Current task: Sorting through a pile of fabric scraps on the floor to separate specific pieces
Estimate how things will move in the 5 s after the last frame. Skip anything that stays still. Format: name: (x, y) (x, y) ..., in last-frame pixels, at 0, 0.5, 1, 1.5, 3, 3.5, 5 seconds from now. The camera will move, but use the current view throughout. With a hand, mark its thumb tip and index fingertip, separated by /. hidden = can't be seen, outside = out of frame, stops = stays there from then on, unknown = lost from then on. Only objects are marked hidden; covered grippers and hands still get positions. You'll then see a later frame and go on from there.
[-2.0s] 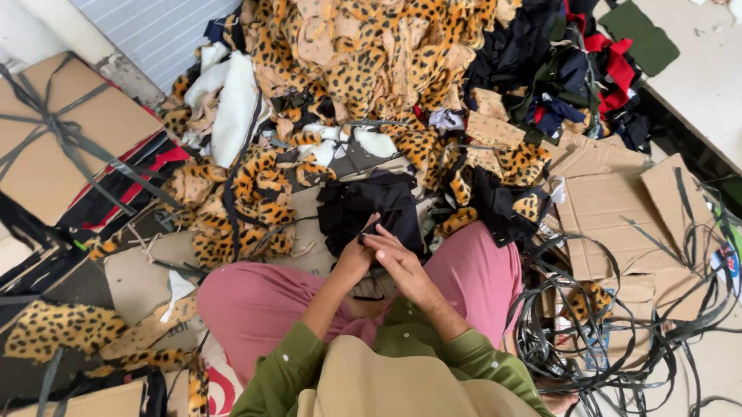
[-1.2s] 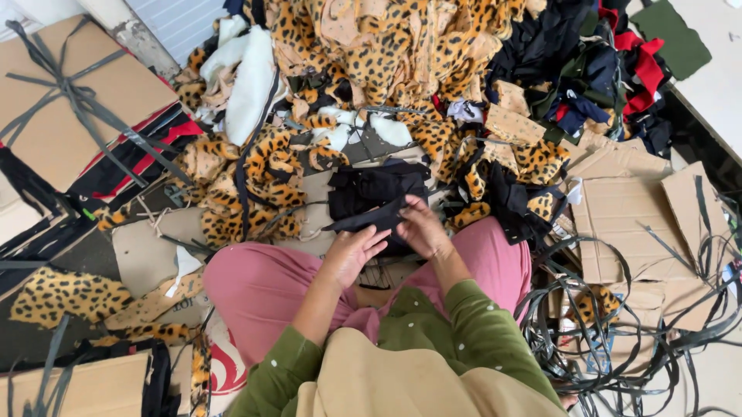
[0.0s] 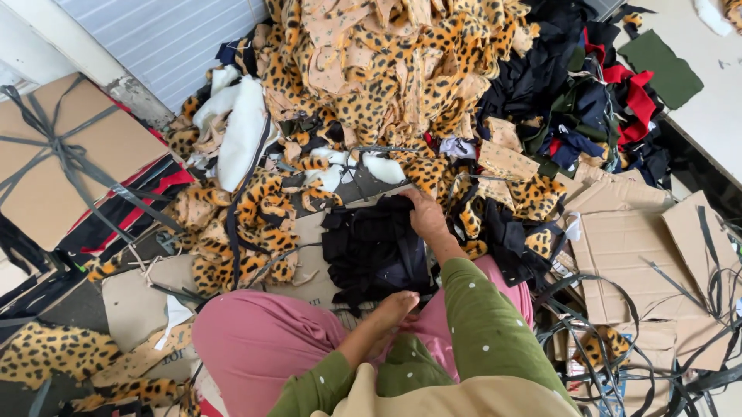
black fabric strip: hidden hidden hidden hidden (397, 291) (393, 275) (406, 270)
left hand: (421, 296)/(419, 293) (395, 287)/(391, 261) (388, 298)/(384, 265) (410, 289)/(407, 259) (393, 301)/(404, 281) (379, 318)/(386, 295) (387, 294)/(391, 273)
right hand: (410, 211)/(400, 192) (386, 241)/(393, 215) (379, 248)/(384, 223) (447, 246)/(454, 224) (415, 269)/(402, 287) (397, 252)/(396, 253) (416, 260)/(425, 237)

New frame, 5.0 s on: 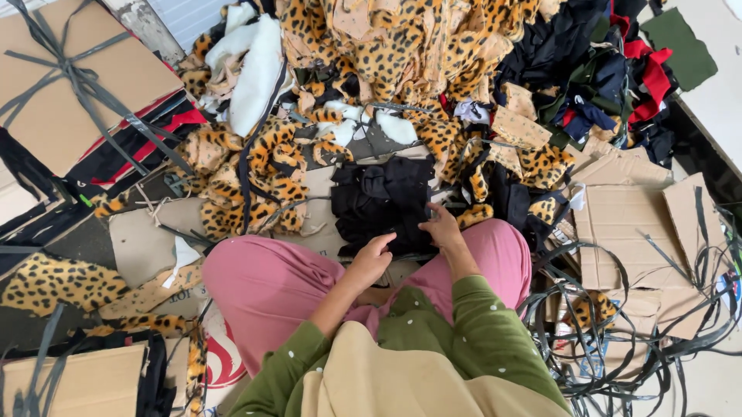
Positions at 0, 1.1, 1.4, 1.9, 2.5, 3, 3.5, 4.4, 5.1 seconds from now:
black fabric strip: (408, 234) (418, 206) hidden hidden hidden hidden hidden hidden hidden
long black fabric strip: hidden hidden hidden hidden (530, 209) (537, 207) (451, 218) (399, 226) (394, 229)
left hand: (390, 253)/(395, 233) (399, 250)/(401, 224) (410, 251)/(410, 222) (406, 252)/(399, 226) (438, 246)/(434, 220) (444, 241)/(439, 215) (422, 216)/(420, 205) (397, 231)/(393, 215) (391, 226)/(390, 219)
right hand: (419, 224)/(429, 202) (430, 226)/(438, 209) (399, 204)/(402, 178) (390, 203)/(394, 179) (515, 215)/(541, 205) (526, 206)/(537, 204) (439, 226)/(434, 230) (398, 222)/(396, 210) (393, 226)/(390, 212)

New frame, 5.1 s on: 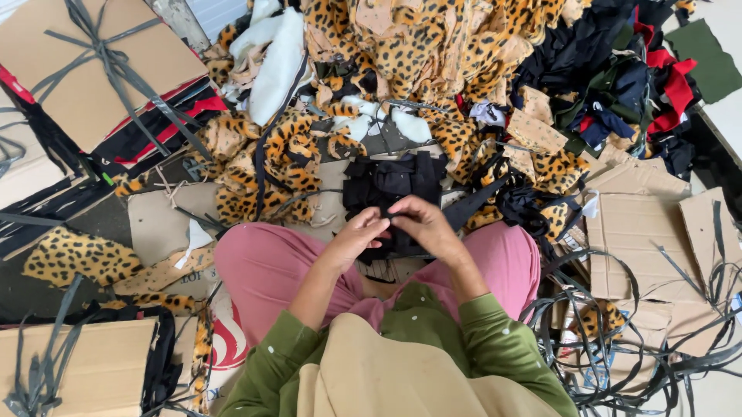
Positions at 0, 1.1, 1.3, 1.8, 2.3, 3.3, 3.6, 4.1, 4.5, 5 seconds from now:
long black fabric strip: (392, 225) (368, 211) (364, 208) (359, 212) (348, 206) (346, 203) (354, 203) (346, 212) (334, 205) (352, 207)
left hand: (389, 222)/(389, 215) (364, 213)/(361, 194) (365, 218)/(369, 204) (320, 197)/(315, 190) (308, 198)/(309, 194) (330, 203)/(329, 195) (359, 214)/(355, 206) (351, 209)/(347, 200) (334, 202)/(332, 194) (335, 206)/(331, 197)
right hand: (391, 222)/(388, 208) (366, 214)/(372, 209) (361, 210)/(363, 200) (408, 241)/(406, 240) (428, 216)/(419, 219) (410, 210)/(404, 221) (358, 216)/(354, 222) (365, 222)/(363, 234) (430, 199)/(422, 215) (419, 226)/(415, 228)

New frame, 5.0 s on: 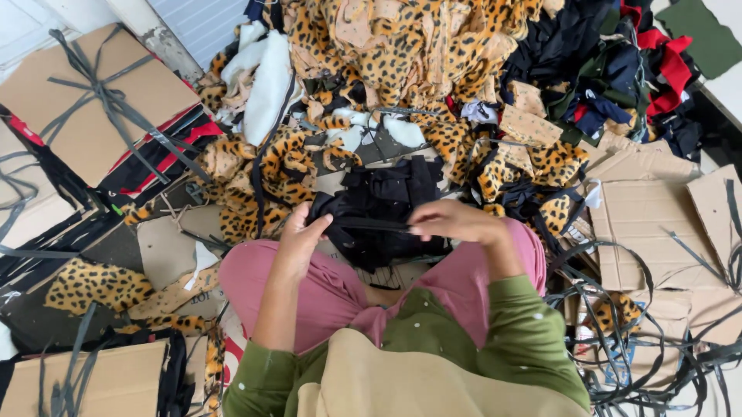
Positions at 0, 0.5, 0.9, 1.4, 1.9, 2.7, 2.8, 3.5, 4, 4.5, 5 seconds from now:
long black fabric strip: (348, 217) (369, 214) (371, 213) (358, 202) (376, 207) (376, 207) (376, 207) (373, 215) (382, 212) stops
left hand: (331, 216)/(327, 208) (370, 216)/(367, 205) (367, 222)/(366, 208) (326, 199)/(328, 190) (361, 206)/(345, 189) (381, 215)/(374, 199) (367, 213)/(357, 199) (320, 214)/(326, 206) (341, 221)/(346, 215) (329, 215)/(337, 217) (307, 217)/(327, 217)
right hand: (414, 229)/(411, 232) (380, 200)/(375, 207) (368, 193)/(366, 192) (365, 202)/(360, 182) (409, 197)/(420, 181) (380, 212)/(383, 189) (381, 209)/(384, 186) (374, 241)/(374, 230) (394, 216)/(396, 205) (354, 272)/(361, 257) (361, 222)/(361, 213)

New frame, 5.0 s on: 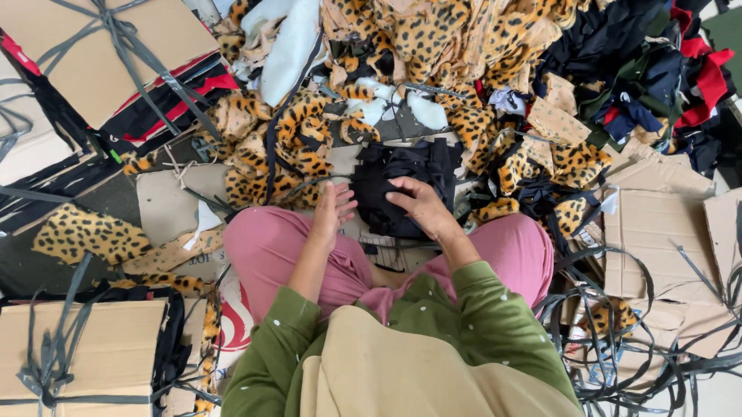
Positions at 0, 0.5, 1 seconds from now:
left hand: (327, 183)/(345, 185) (366, 185)/(353, 166) (391, 207)/(384, 185)
right hand: (386, 196)/(387, 186) (396, 184)/(400, 162) (384, 196)/(387, 174)

